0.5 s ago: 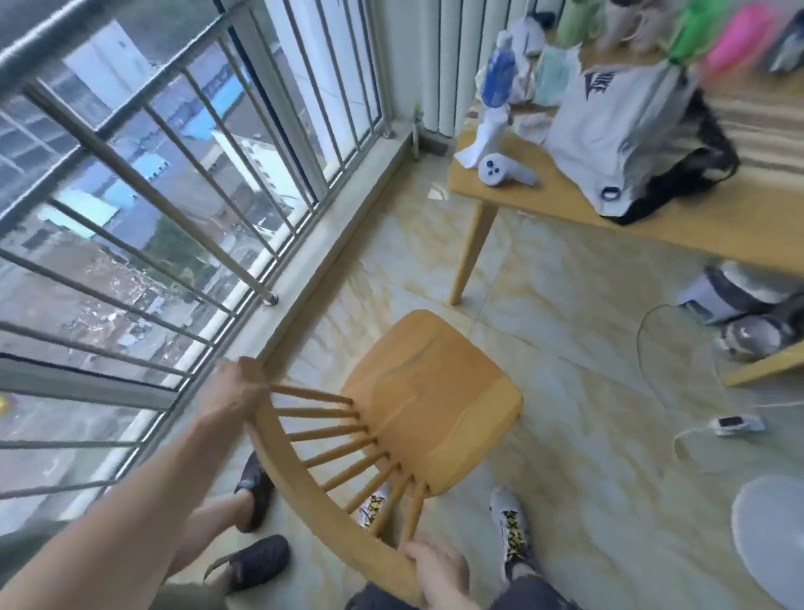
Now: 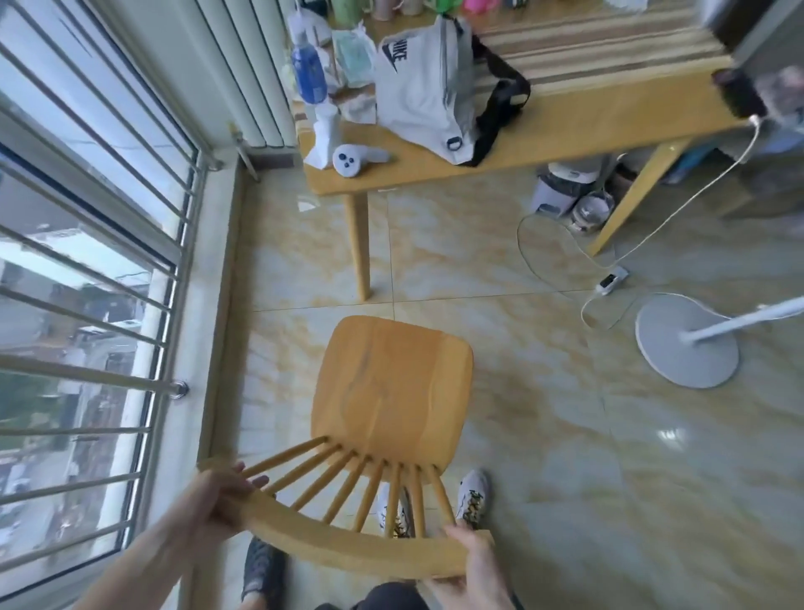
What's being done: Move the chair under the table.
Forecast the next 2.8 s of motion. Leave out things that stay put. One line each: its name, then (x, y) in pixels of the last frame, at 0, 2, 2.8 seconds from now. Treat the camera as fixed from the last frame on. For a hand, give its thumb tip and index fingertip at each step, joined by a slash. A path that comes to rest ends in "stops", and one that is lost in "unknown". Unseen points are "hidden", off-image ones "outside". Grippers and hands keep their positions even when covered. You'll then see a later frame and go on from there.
wooden spindle-back chair: (377, 453) (537, 143) (553, 134)
left hand: (247, 497)/(247, 468) (478, 143)/(476, 146) (513, 128)/(496, 150)
right hand: (435, 534)/(434, 533) (605, 119)/(600, 126) (605, 111)/(604, 130)

